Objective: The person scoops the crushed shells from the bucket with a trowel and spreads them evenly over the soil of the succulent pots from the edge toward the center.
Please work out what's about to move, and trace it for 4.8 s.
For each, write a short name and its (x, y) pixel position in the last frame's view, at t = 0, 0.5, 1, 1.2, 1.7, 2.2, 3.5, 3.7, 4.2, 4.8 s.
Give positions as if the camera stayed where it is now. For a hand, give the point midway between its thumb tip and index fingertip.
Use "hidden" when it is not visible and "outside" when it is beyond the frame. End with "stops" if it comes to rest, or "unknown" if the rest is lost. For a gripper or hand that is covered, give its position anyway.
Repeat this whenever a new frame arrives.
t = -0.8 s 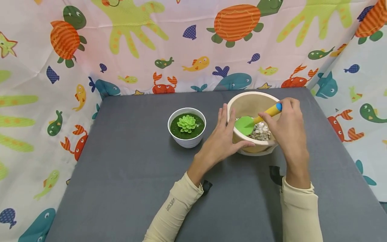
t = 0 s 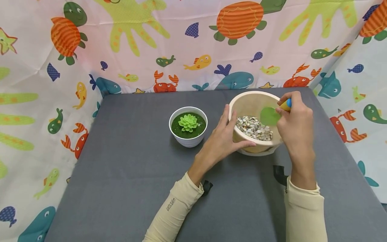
green trowel with yellow handle: (278, 112) (279, 115) (271, 120) (267, 120) (267, 120) (263, 118) (280, 111) (281, 111) (276, 111) (265, 110)
left hand: (245, 126) (245, 126) (245, 126) (245, 126) (245, 126) (245, 127) (244, 125) (243, 125) (235, 123) (222, 120)
right hand: (281, 105) (285, 106) (278, 107) (276, 107) (275, 107) (275, 103) (304, 98) (306, 97) (301, 96) (292, 95)

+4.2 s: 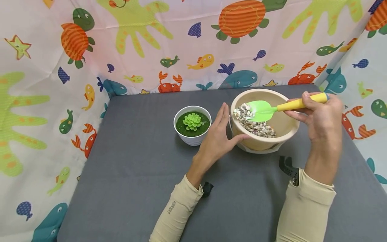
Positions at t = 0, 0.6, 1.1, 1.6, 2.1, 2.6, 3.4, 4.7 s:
green trowel with yellow handle: (279, 108) (268, 107) (261, 106) (257, 106) (251, 105) (244, 105) (233, 105) (211, 110)
left hand: (238, 121) (226, 118) (221, 117) (217, 117) (211, 116) (203, 116) (194, 117) (186, 122)
right hand: (305, 93) (295, 92) (287, 91) (282, 91) (275, 90) (268, 89) (257, 89) (229, 93)

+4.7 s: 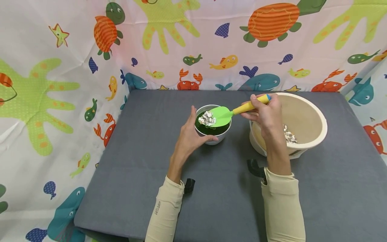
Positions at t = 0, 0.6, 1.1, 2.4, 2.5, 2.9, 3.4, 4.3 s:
green trowel with yellow handle: (235, 112) (226, 112) (223, 113) stops
right hand: (255, 96) (240, 97) (235, 98) (232, 99) (232, 99) (231, 99) (232, 98) (228, 97)

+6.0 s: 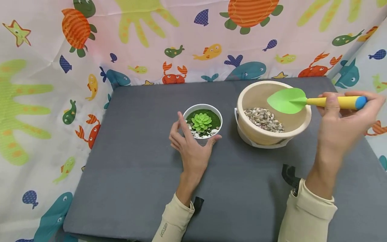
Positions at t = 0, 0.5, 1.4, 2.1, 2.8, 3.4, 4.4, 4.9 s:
green trowel with yellow handle: (313, 101) (290, 103) (275, 109) (276, 110) (294, 105) (299, 103) (293, 101) (288, 100)
left hand: (204, 123) (254, 117) (257, 121) (256, 120) (254, 121) (252, 119) (239, 114) (235, 114)
right hand: (338, 89) (296, 96) (291, 94) (292, 93) (322, 91) (331, 89) (329, 86) (323, 84)

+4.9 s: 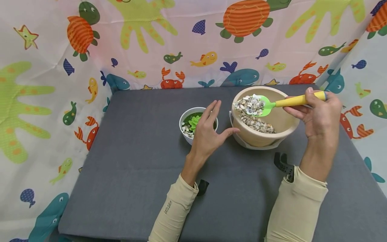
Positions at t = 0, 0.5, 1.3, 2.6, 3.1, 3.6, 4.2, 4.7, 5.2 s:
green trowel with yellow handle: (278, 104) (274, 103) (264, 104) (253, 105) (248, 104) (245, 104) (241, 104) (238, 104) (233, 104)
left hand: (230, 116) (228, 115) (224, 115) (216, 115) (212, 115) (209, 116) (204, 116) (202, 117) (198, 118)
right hand: (308, 89) (304, 88) (292, 90) (278, 90) (274, 89) (269, 88) (264, 88) (262, 88) (255, 87)

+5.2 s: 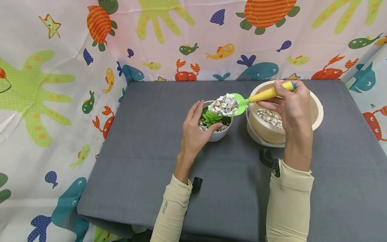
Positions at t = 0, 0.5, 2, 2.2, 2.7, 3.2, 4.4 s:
green trowel with yellow handle: (252, 99) (246, 100) (227, 105) (225, 104) (223, 105) (223, 105) (219, 106)
left hand: (214, 112) (211, 114) (206, 118) stops
right hand: (277, 81) (271, 82) (241, 88) (239, 89) (237, 89) (235, 88) (229, 90)

